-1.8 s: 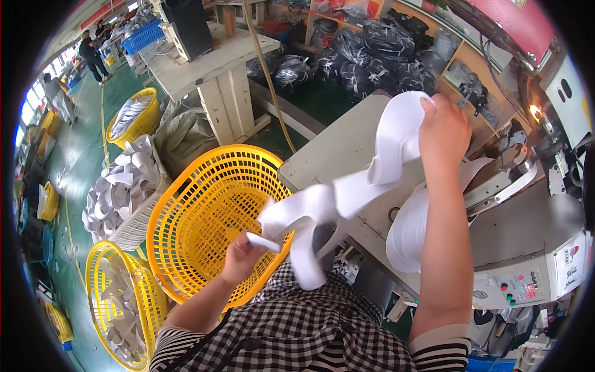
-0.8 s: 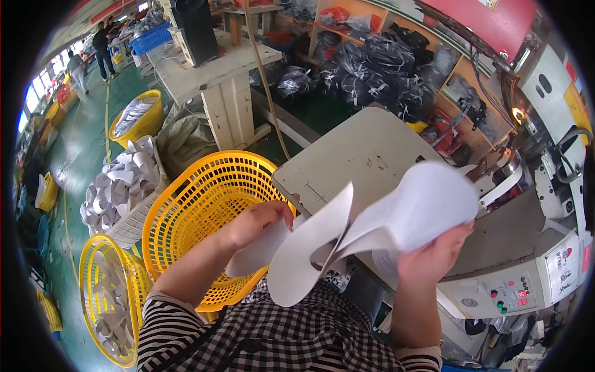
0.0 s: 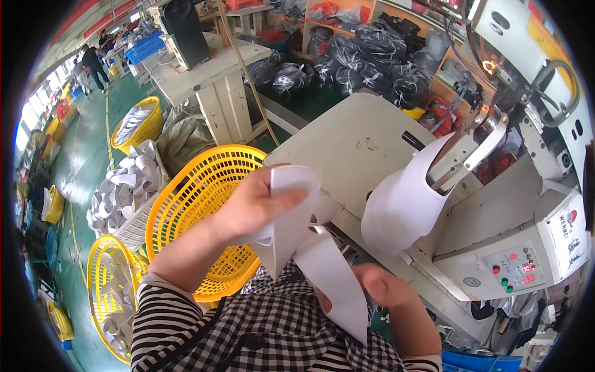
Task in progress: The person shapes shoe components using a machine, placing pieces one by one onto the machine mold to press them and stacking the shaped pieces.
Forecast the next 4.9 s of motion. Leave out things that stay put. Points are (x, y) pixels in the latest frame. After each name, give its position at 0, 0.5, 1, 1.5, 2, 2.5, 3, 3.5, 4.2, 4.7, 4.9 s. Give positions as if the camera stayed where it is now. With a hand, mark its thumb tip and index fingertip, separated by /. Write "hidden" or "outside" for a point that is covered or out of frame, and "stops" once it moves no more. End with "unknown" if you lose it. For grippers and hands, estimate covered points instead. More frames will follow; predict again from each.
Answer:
white shoe upper: (337, 279) (428, 219) (443, 186) (457, 139) (454, 144) (448, 150) (438, 163) (423, 190) (416, 186) stops
white shoe upper: hidden hidden hidden hidden hidden hidden hidden hidden hidden (273, 218) (298, 230)
white shoe upper: (290, 209) (288, 192) (368, 159) (384, 113) (385, 116) (372, 125) (370, 131) (349, 162) (304, 170) (234, 162) (268, 168)
left hand: (304, 196)/(309, 184) (326, 155)/(353, 137) (394, 135)/(423, 132) (422, 80)/(436, 70) (426, 81)/(438, 82) (413, 96)/(426, 104) (420, 100)/(427, 108) (393, 123)/(406, 134) (314, 125)/(324, 106) (256, 76)/(259, 87) (274, 77)/(285, 85)
right hand: (362, 281)/(332, 290) (462, 219)/(439, 175) (489, 208)/(479, 176) (491, 152)/(491, 140) (497, 142)/(484, 134) (497, 162)/(487, 159) (491, 160)/(479, 162) (467, 161)/(460, 165) (363, 199)/(387, 168) (320, 233)/(327, 210) (308, 231)/(311, 208)

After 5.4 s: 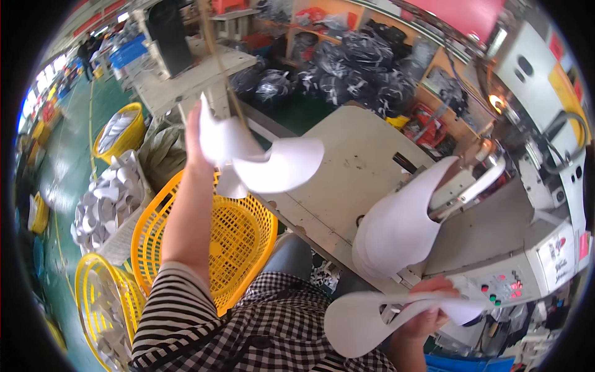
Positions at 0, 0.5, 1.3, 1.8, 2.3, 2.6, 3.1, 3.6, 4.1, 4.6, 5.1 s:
white shoe upper: (386, 316) (475, 231) (462, 181) (456, 172) (446, 189) (441, 188) (432, 212) (424, 211) (405, 224) (409, 219) (409, 219)
white shoe upper: (251, 156) (346, 282) (381, 198) (394, 182) (385, 189) (380, 190) (370, 204) (369, 216) (360, 221) (267, 252) (283, 292)
left hand: (198, 103)/(214, 101) (407, 260)/(427, 218) (446, 145)/(442, 139) (444, 119)/(445, 120) (429, 128)/(432, 141) (425, 129)/(431, 142) (421, 147)/(426, 160) (414, 154)/(415, 161) (398, 176)/(390, 179) (222, 204)/(241, 198) (242, 252)/(263, 254)
right hand: (428, 311)/(431, 290) (470, 241)/(469, 207) (489, 193)/(493, 180) (496, 172)/(482, 156) (494, 188)/(483, 187) (493, 186)/(483, 183) (484, 187)/(470, 179) (472, 182)/(456, 178) (451, 199)/(447, 200) (364, 279)/(367, 271) (325, 240)/(314, 238)

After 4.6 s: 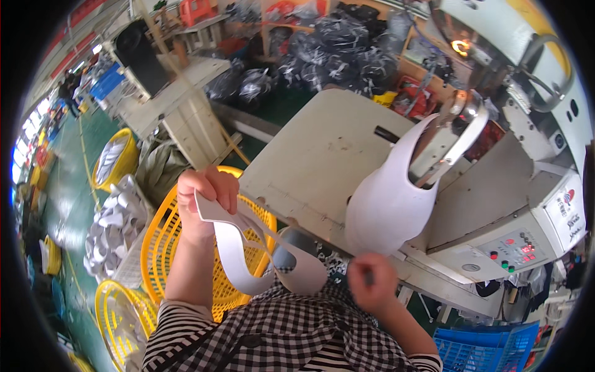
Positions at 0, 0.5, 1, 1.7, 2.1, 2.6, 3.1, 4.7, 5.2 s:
white shoe upper: hidden (304, 239) (407, 257) (446, 145) (437, 141) (428, 160) (423, 162) (399, 186) (399, 186)
white shoe upper: hidden hidden hidden hidden hidden hidden hidden (280, 230) (306, 246)
white shoe upper: (246, 246) (261, 284) (210, 262) (349, 160) (345, 151) (332, 162) (336, 158) (236, 250) (256, 262)
left hand: (196, 206)/(216, 198) (214, 248)/(238, 249) (231, 201)/(245, 186) (435, 90)/(431, 93) (428, 78)/(429, 85) (407, 93)/(416, 112) (405, 98)/(416, 114) (260, 147)/(272, 188) (272, 147)/(287, 189)
right hand: (362, 263)/(364, 254) (311, 228)/(303, 227) (448, 261)/(425, 234) (492, 142)/(486, 136) (487, 125)/(472, 113) (481, 140)/(470, 144) (479, 140)/(468, 136) (415, 216)/(439, 191) (313, 250)/(324, 248)

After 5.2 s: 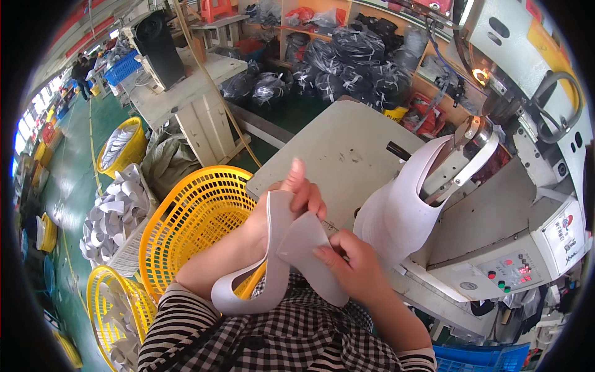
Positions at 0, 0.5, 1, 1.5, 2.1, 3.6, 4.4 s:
white shoe upper: (311, 253) (354, 239) (392, 262) (460, 165) (450, 155) (421, 192) (458, 201)
white shoe upper: (260, 265) (294, 294) (328, 279) (391, 182) (382, 162) (352, 198) (403, 251)
left hand: (285, 152)/(297, 195) (346, 268)/(349, 254) (379, 247)/(378, 238) (448, 109)/(440, 111) (439, 97)/(433, 104) (411, 118)/(415, 137) (422, 122)/(426, 162)
right hand: (317, 257)/(327, 256) (362, 254)/(373, 249) (402, 263)/(397, 240) (496, 178)/(493, 172) (491, 154)/(485, 147) (471, 162)/(451, 161) (377, 245)/(383, 232)

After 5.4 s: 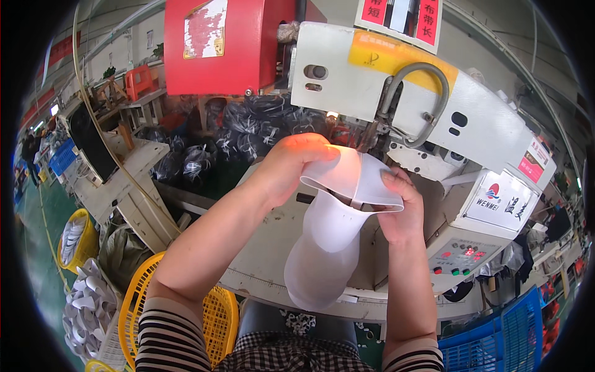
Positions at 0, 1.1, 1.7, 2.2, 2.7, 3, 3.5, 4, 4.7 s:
white shoe upper: (342, 200) (337, 216) (340, 223) (321, 246) (321, 246) (321, 246) (321, 246) hidden hidden
left hand: (333, 151)/(331, 153) (325, 153)/(339, 160) (326, 151)/(336, 161) (286, 210)/(283, 210) (329, 195)/(326, 192) (329, 196)/(327, 191) (286, 178)/(287, 173) (312, 183)/(335, 181) (282, 239)/(305, 243)
right hand: (388, 177)/(385, 169) (386, 178)/(373, 193) (387, 177)/(369, 180) (361, 243)/(368, 231) (396, 322)/(395, 319) (440, 296)/(424, 303) (405, 286)/(393, 295) (337, 231)/(358, 202) (355, 261)/(346, 251)

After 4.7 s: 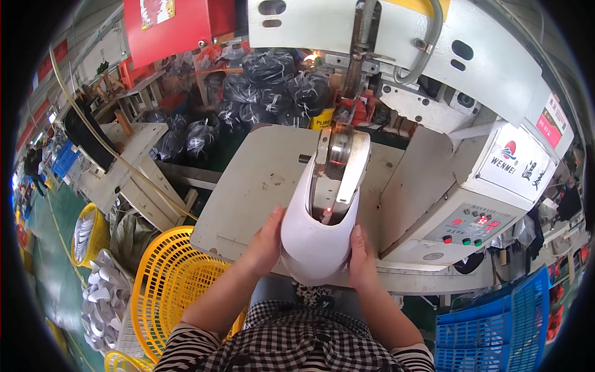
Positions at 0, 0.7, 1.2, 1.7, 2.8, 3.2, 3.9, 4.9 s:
stack of white shoe uppers: (316, 242) (325, 229) (323, 230) (327, 232) (324, 229) (325, 227) (337, 229) (330, 215)
left hand: (278, 206)/(304, 209) (292, 221)/(314, 218) (307, 238)/(304, 200) (310, 267)/(296, 211) (288, 226)/(312, 220) (288, 227)/(311, 220) (293, 238)/(320, 227) (314, 157)/(306, 118)
right hand: (358, 227)/(349, 217) (358, 218)/(349, 202) (353, 227)/(353, 202) (362, 231)/(358, 204) (368, 229)/(343, 225) (368, 230)/(346, 219) (375, 229)/(348, 219) (375, 226)/(363, 205)

